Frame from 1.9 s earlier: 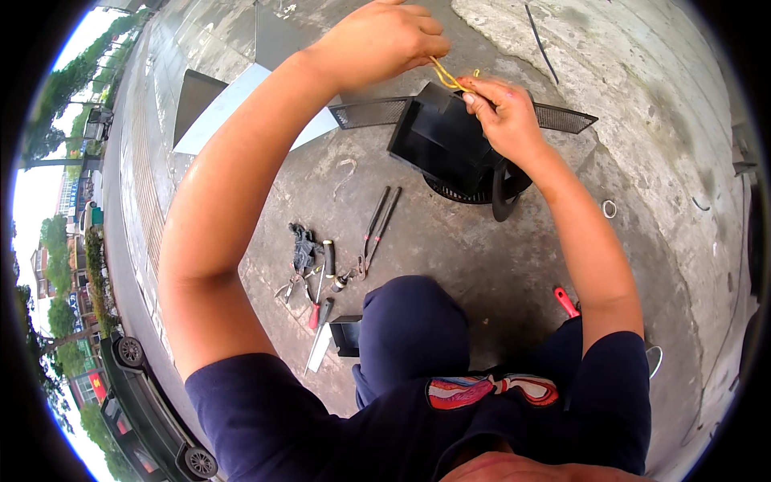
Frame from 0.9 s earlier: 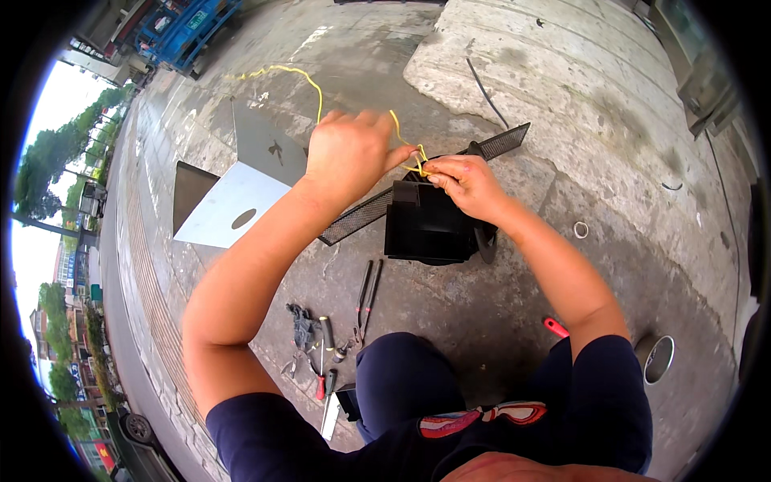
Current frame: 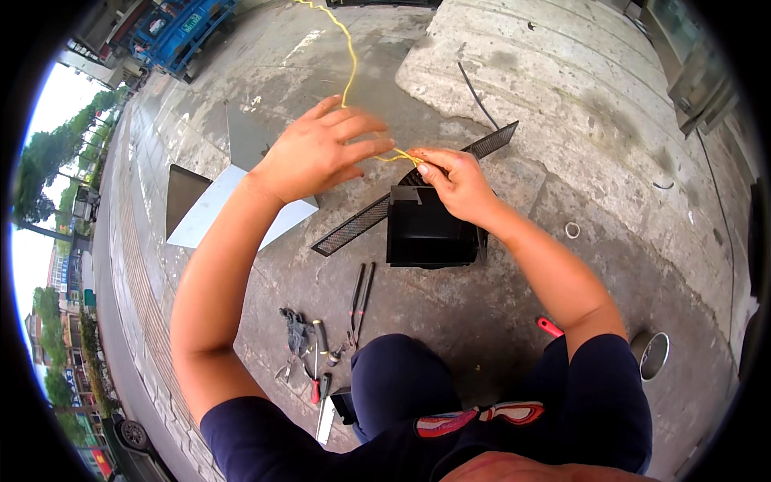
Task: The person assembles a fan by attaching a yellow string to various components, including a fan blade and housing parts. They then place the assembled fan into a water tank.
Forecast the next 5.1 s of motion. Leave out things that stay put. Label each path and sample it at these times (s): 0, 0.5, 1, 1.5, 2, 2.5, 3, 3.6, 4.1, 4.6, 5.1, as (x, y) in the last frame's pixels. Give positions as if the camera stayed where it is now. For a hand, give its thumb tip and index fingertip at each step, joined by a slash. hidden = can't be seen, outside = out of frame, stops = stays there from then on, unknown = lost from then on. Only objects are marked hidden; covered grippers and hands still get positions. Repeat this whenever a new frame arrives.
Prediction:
black fan wheel, housing and mesh strip bundle: (434, 219) (439, 219) (439, 228) (441, 221) (437, 230) (437, 223) (436, 216) (408, 227) (449, 209) (449, 220) (448, 212)
yellow wire: (392, 157) (354, 118) (363, 176) (415, 147) (448, 130) (462, 150) (476, 171) (447, 174) (430, 177) (429, 168) (428, 184)
black plastic tray: (343, 405) (343, 405) (343, 405) (343, 405) (343, 405) (343, 405) (268, 332) (438, 115) (529, 105) (546, 112) (525, 104)
U-shaped sheet metal cover: (223, 193) (223, 193) (223, 193) (223, 193) (223, 193) (223, 193) (223, 193) (223, 193) (240, 202) (229, 223) (242, 237)
left hand: (360, 165)/(387, 143) (386, 166)/(408, 154) (398, 183)/(397, 189) (392, 146)/(407, 127) (298, 182)/(296, 162) (350, 424)/(348, 436) (255, 355)/(255, 355) (351, 107)/(340, 107) (232, 207)/(228, 201) (234, 268)/(221, 265) (241, 268)/(256, 268)
right hand: (419, 170)/(412, 156) (429, 162)/(421, 158) (418, 193)/(410, 189) (438, 163)/(431, 157) (460, 146)/(450, 139) unknown

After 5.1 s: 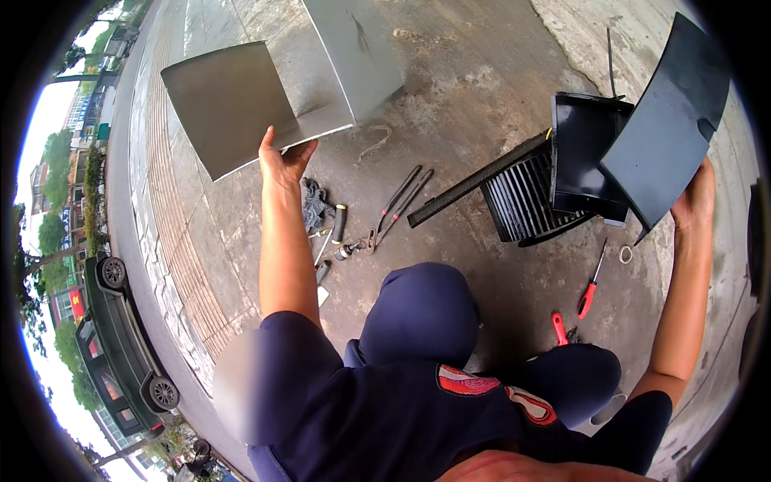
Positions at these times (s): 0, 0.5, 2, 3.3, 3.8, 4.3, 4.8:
black fan wheel, housing and mesh strip bundle: (554, 175) (584, 156) hidden hidden hidden hidden hidden
yellow wire: (549, 133) (633, 157) hidden hidden hidden hidden hidden
black plastic tray: (669, 127) (658, 111) hidden hidden hidden hidden hidden
U-shaped sheet metal cover: (289, 90) (320, 74) hidden hidden hidden hidden hidden
right hand: (692, 137)/(674, 128) (687, 97)/(671, 96) unknown

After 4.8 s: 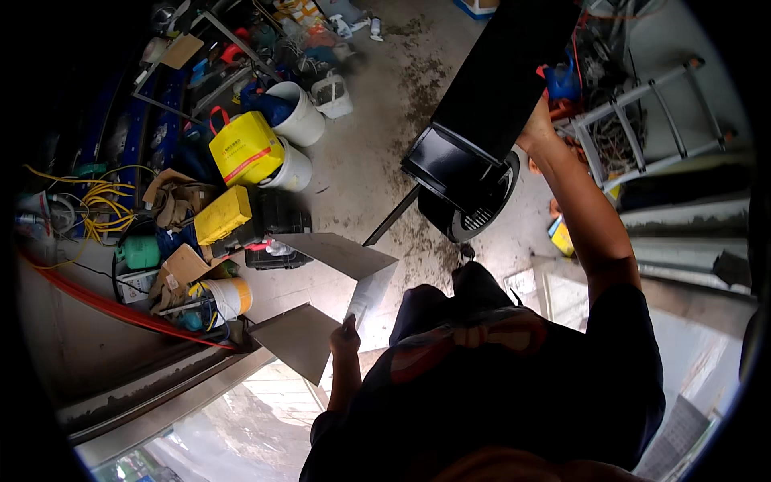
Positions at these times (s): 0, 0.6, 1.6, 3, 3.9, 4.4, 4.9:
black fan wheel, housing and mesh strip bundle: (461, 187) outside outside outside outside stops
black plastic tray: (506, 72) outside outside outside outside stops
U-shaped sheet metal cover: (331, 301) (341, 148) outside outside outside outside outside
left hand: (350, 321)/(353, 320) (369, 159)/(363, 156) outside outside outside outside outside
right hand: (510, 71)/(496, 70) outside outside outside outside stops

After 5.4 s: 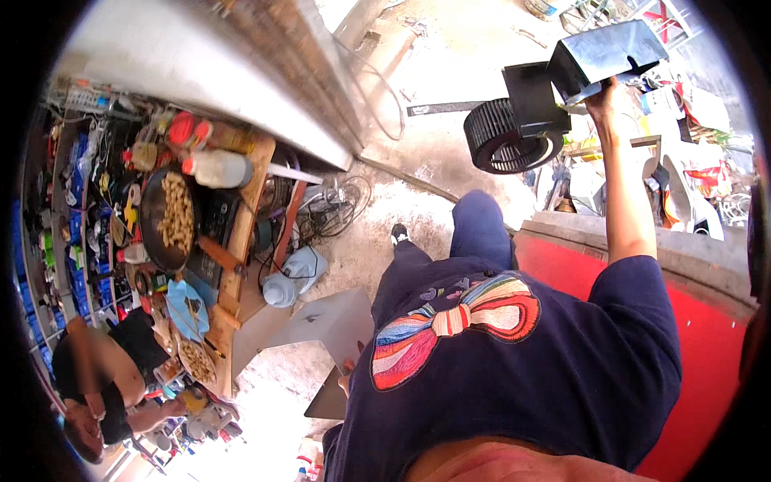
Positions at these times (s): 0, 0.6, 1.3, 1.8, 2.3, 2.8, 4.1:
black fan wheel, housing and mesh strip bundle: (516, 123) (573, 23) outside outside outside outside hidden
black plastic tray: (606, 58) outside outside outside hidden hidden hidden
U-shaped sheet metal cover: (313, 343) (400, 263) (459, 120) outside outside outside outside
left hand: (348, 361)/(352, 366) (436, 297)/(439, 314) (488, 142)/(484, 142) outside outside outside unknown
right hand: (607, 66)/(594, 58) outside outside outside unknown

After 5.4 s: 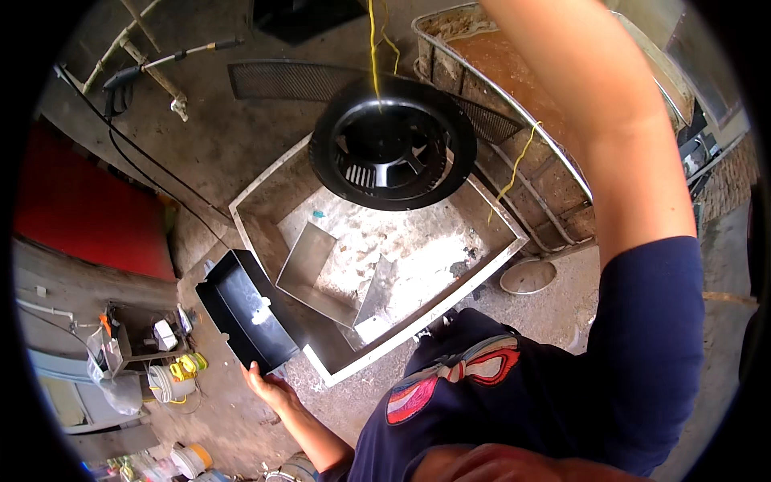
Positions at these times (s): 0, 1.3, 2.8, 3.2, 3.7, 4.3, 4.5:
black fan wheel, housing and mesh strip bundle: (388, 139) (566, 46) (496, 63) (497, 63) (505, 69) (496, 81) (495, 75)
yellow wire: (375, 48) outside (486, 39) (416, 11) (433, 42) (426, 54) (425, 53)
black plastic tray: (247, 313) (386, 151) (461, 126) (476, 39) stops
left hand: (253, 367)/(245, 357) (358, 212)/(341, 208) (411, 156)/(405, 142) (437, 38)/(457, 26) (430, 47)/(434, 36) (421, 60)/(421, 50) (437, 63)/(440, 52)
right hand: outside outside (467, 31)/(467, 51) (452, 79)/(460, 84) (468, 61)/(461, 64) (456, 63)/(450, 58) (460, 66)/(455, 61)

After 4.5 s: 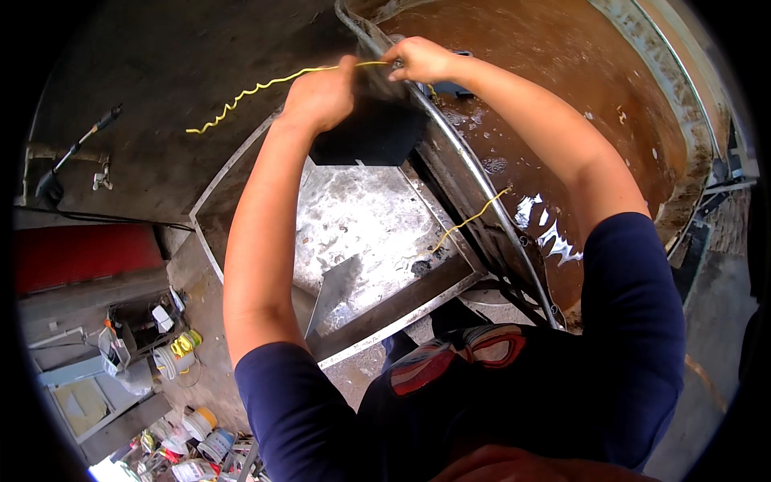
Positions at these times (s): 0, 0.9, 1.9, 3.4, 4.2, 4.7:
yellow wire: (325, 69) (370, 92) (397, 153) hidden hidden hidden
black plastic tray: (367, 133) (367, 133) (336, 301) (682, 276) (683, 213) (677, 218)
left hand: (338, 92)/(349, 63) (364, 129)/(360, 94) (273, 284)/(270, 267) (675, 259)/(668, 261) (677, 215)/(679, 208) (668, 223)/(667, 215)
right hand: (391, 76)/(384, 65) (396, 81)/(400, 74) (471, 137)/(471, 100) (617, 396)/(614, 395) (651, 369)/(650, 369) (645, 370)/(644, 369)

